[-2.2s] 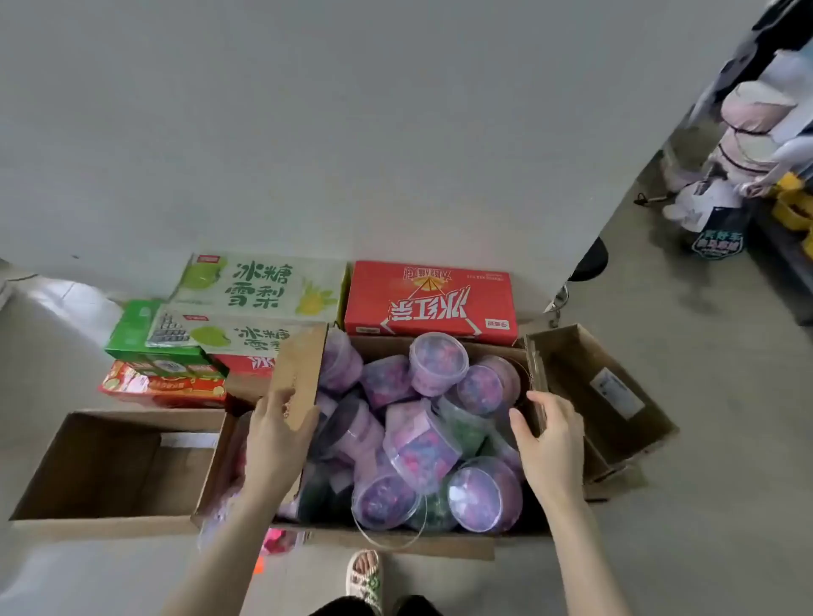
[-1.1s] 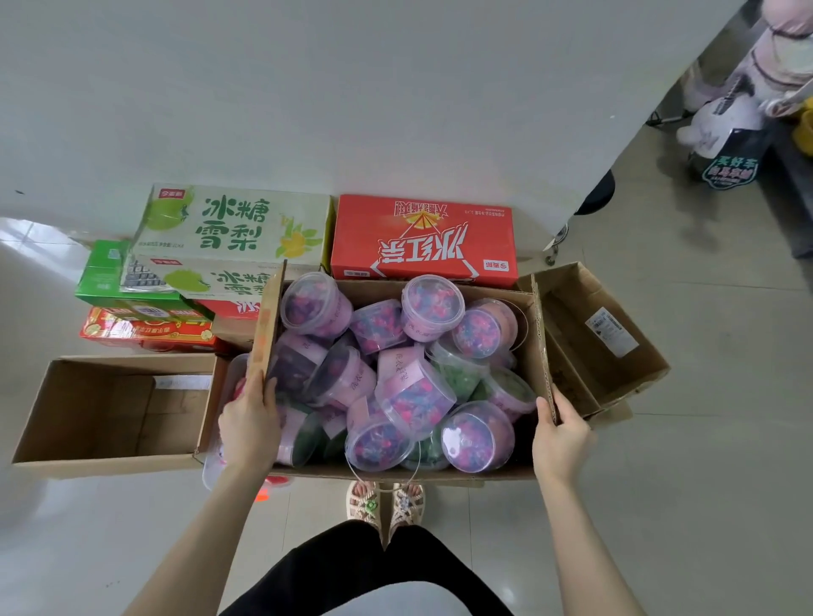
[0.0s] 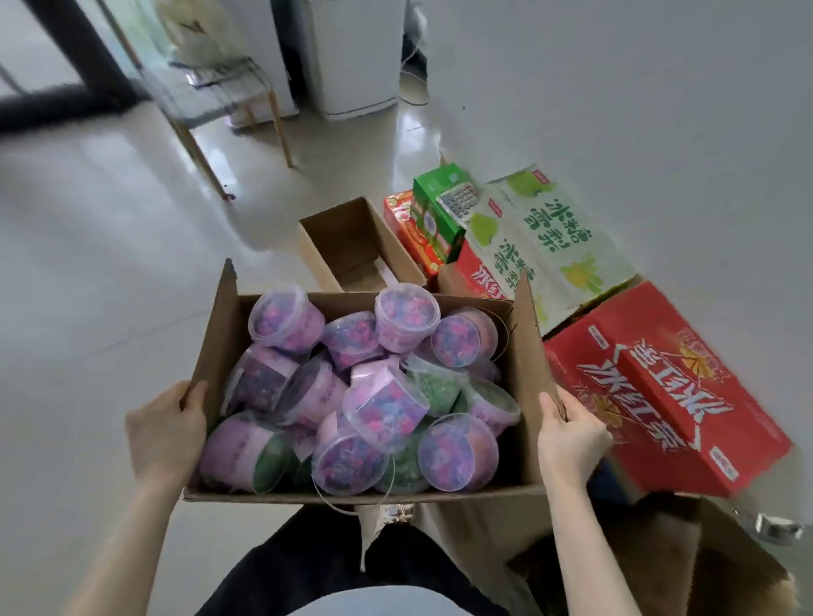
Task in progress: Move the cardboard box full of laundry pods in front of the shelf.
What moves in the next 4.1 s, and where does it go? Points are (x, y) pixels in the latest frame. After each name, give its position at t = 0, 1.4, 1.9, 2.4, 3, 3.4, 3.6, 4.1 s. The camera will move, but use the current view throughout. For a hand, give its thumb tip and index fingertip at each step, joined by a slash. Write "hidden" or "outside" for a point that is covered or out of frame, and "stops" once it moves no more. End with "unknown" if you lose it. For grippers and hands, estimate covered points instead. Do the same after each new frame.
open cardboard box of laundry pod tubs: (375, 394) outside outside outside outside outside outside outside
left hand: (196, 385)/(197, 405) outside outside unknown
right hand: (546, 395)/(555, 386) outside outside outside outside outside outside outside

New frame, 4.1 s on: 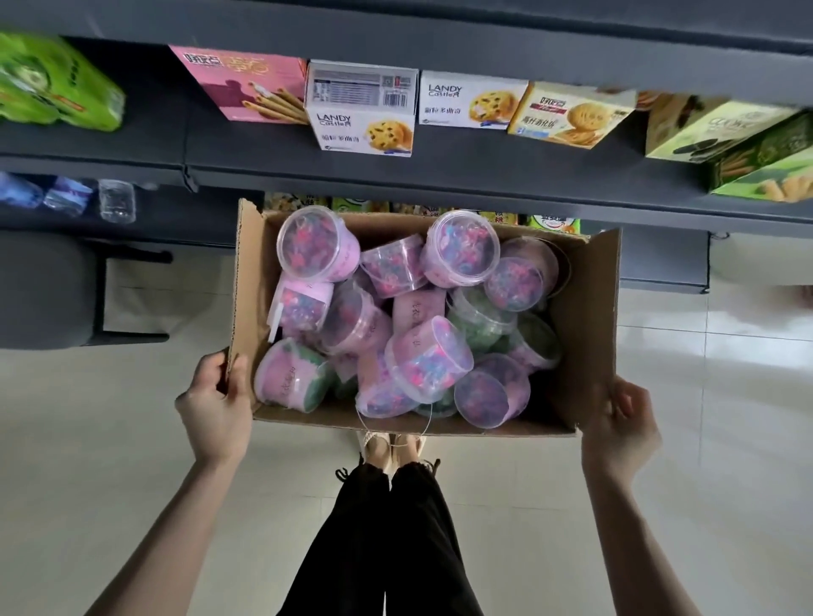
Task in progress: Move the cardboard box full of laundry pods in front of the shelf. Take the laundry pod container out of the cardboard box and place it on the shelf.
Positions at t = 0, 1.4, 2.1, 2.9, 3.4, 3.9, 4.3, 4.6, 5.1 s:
pink laundry pod tub: (428, 358) (423, 334) (392, 276) hidden hidden hidden hidden hidden hidden
left hand: (238, 356)/(232, 357) (410, 333)/(402, 316) (329, 265)/(308, 234) unknown
right hand: (605, 388)/(607, 379) (429, 347)/(455, 318) (400, 284)/(401, 296) unknown

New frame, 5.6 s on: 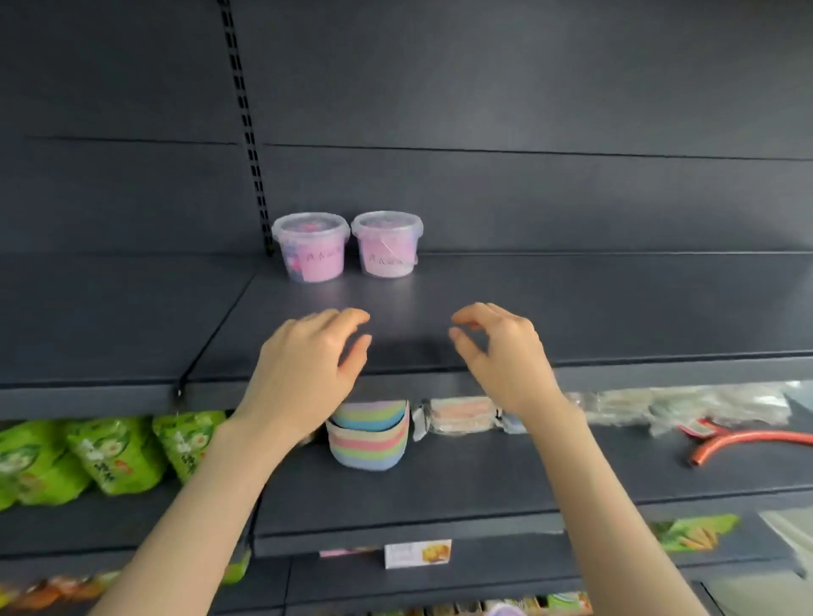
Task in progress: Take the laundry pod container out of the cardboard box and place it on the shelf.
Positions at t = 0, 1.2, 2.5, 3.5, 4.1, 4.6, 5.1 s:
pink laundry pod tub: outside outside outside outside outside (610, 551) (608, 277)
pink laundry pod tub: outside outside outside outside outside (709, 533) (677, 269)
left hand: (361, 333)/(365, 317) outside outside outside outside (639, 570)/(573, 527) (646, 273)/(542, 256)
right hand: (455, 328)/(452, 319) outside outside outside outside (745, 570)/(707, 519) (679, 283)/(709, 232)

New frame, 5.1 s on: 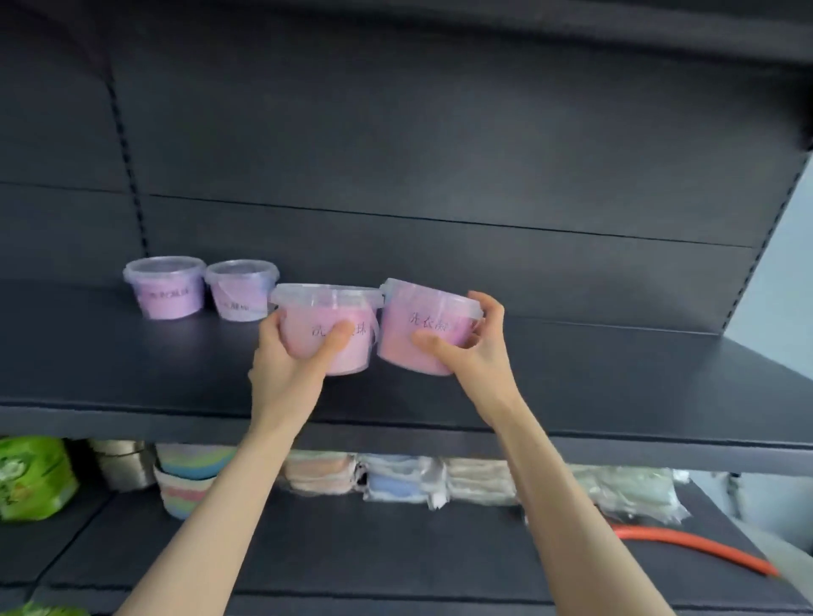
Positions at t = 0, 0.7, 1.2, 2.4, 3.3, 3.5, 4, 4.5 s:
pink laundry pod tub: (327, 328) (326, 296) (329, 294) hidden hidden hidden hidden hidden
pink laundry pod tub: (426, 328) (400, 299) (397, 296) hidden hidden hidden hidden hidden
left hand: (347, 326)/(294, 305) (336, 308)/(326, 281) (332, 304)/(325, 274) outside outside outside outside outside
right hand: (414, 341)/(462, 294) (401, 313)/(408, 281) (403, 314)/(407, 280) outside outside outside outside outside

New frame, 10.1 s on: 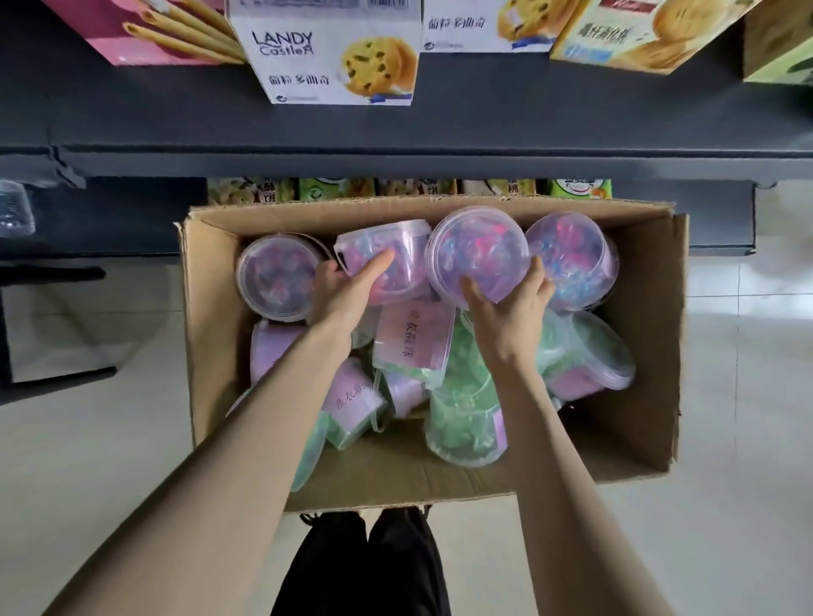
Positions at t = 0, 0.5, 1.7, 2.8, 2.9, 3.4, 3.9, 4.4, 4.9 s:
pink laundry pod tub: (384, 259) (350, 261) hidden hidden hidden hidden hidden hidden hidden
pink laundry pod tub: (476, 255) (455, 258) hidden hidden hidden hidden hidden hidden hidden
left hand: (390, 247)/(361, 266) (384, 259)/(334, 251) unknown
right hand: (461, 278)/(533, 253) (454, 264)/(508, 258) unknown

